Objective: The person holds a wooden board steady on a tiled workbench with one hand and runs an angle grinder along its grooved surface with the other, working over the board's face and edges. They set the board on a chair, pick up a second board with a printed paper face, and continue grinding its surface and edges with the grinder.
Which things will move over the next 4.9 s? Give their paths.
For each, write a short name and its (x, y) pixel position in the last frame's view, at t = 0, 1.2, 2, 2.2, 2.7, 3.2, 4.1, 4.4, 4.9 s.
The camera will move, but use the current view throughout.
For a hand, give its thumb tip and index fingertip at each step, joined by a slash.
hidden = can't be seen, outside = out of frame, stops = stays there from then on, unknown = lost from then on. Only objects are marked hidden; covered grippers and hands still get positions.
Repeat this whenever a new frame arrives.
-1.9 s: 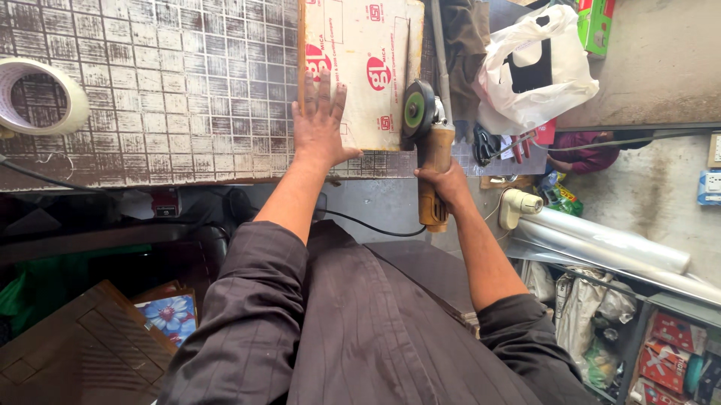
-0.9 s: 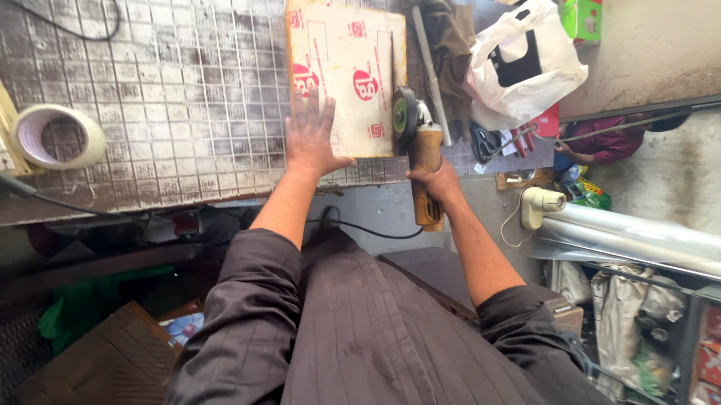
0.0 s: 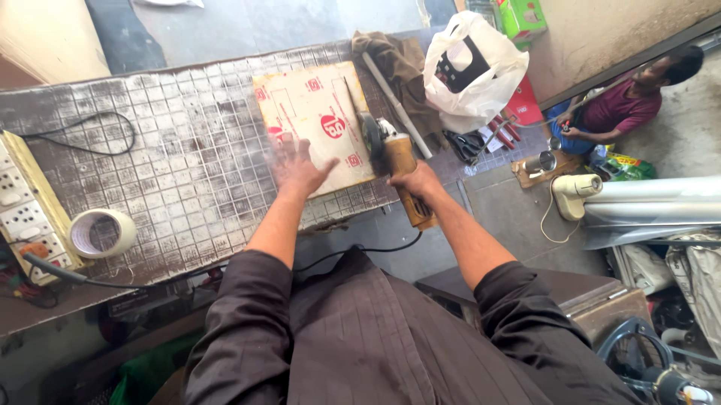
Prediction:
yellow angle grinder: (400, 163) (398, 149) (392, 140) (392, 136) (391, 134) (391, 130) (389, 125) (389, 122) (388, 118)
left hand: (338, 160)/(303, 134) (325, 146)/(295, 120) (324, 149)/(297, 123) stops
right hand: (386, 181)/(401, 168) (382, 169)/(399, 159) (378, 161)/(394, 150) (377, 159)/(394, 149) (376, 154)/(393, 145) (375, 151)/(393, 140) (374, 144)/(392, 135) stops

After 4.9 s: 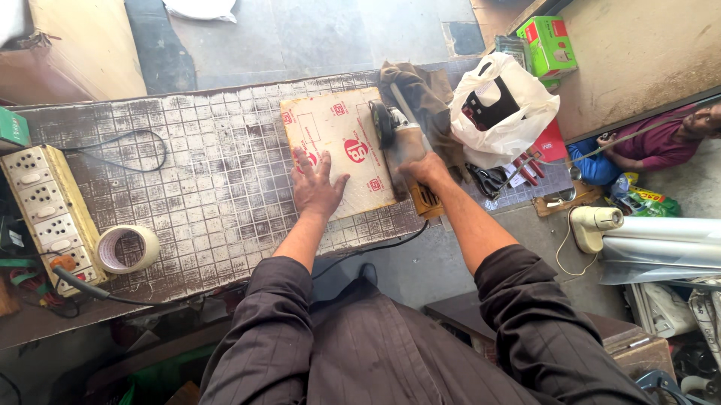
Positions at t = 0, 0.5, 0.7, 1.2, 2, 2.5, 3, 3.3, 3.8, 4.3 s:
yellow angle grinder: (411, 147) (410, 143) (410, 141) (409, 137) (408, 133) (418, 159) (430, 189) stops
left hand: (348, 175)/(325, 150) (350, 177)/(328, 151) (350, 176)/(328, 150) (350, 177)/(328, 151) (350, 175)/(329, 151) (352, 171)/(329, 147) (354, 168)/(331, 145) (355, 168)/(332, 144) (356, 167)/(332, 142) (390, 238)/(366, 217)
right hand: (394, 168)/(415, 161) (393, 163)/(410, 159) (391, 161)/(408, 154) (390, 159)/(410, 150) (390, 155)/(402, 145) (401, 181)/(417, 173) (414, 210)/(427, 201) (419, 213)/(430, 205) (418, 218)/(430, 209) (413, 211)/(420, 202)

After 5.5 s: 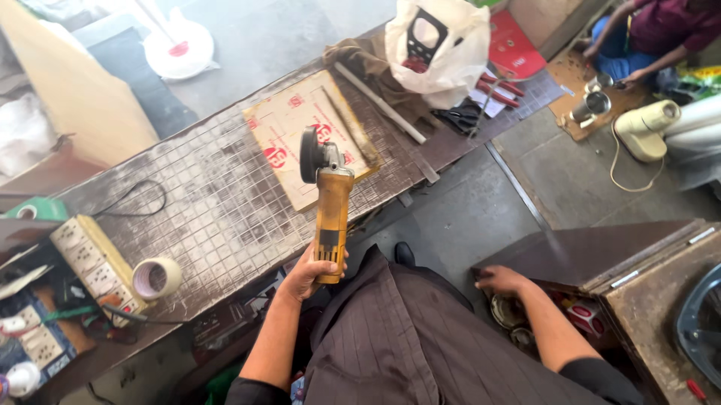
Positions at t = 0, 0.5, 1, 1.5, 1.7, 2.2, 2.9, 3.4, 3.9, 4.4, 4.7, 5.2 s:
yellow angle grinder: (332, 197) (344, 186) (361, 186) (357, 195) (350, 197) (357, 198) (364, 199) (392, 177) (419, 125) (422, 144) (412, 160) (410, 162)
left hand: (335, 266)/(337, 237) (337, 251)/(343, 230) (360, 253)/(358, 227) (364, 263)/(357, 236) (356, 266)/(352, 236) (344, 266)/(349, 236) (349, 263)/(350, 228) (380, 247)/(367, 203) (424, 209)/(400, 165) (380, 197)/(352, 169) (349, 202)/(311, 156) (351, 195)/(313, 150)
right hand: (469, 286)/(472, 273) (504, 268)/(514, 247) (490, 283)/(490, 284) (473, 223)/(474, 219) (467, 240)/(469, 235) (458, 251)/(461, 248) (444, 276)/(448, 272) (403, 208)/(396, 201) (404, 152)/(405, 139) (408, 172)/(418, 152) (404, 187)/(412, 170) (403, 187)/(411, 169)

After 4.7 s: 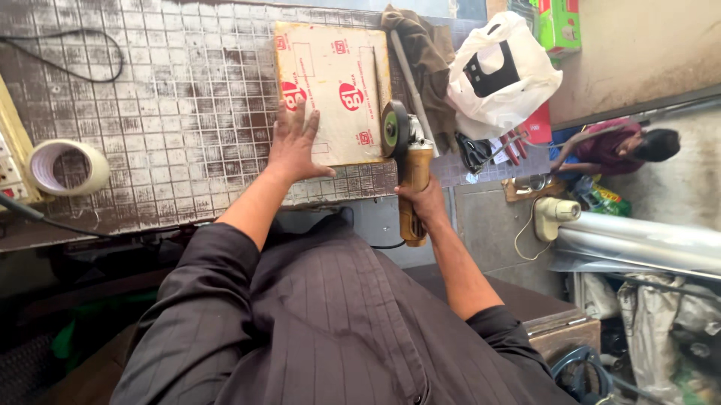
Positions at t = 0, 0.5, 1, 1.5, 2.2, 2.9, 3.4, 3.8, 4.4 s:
right hand: (395, 189)/(408, 175) (395, 188)/(407, 174) (394, 187)/(407, 173) (393, 187)/(408, 173) (393, 186)/(405, 171) (391, 183)/(405, 168) (392, 182)/(406, 167) (390, 179)/(404, 163) (388, 175)/(401, 159)

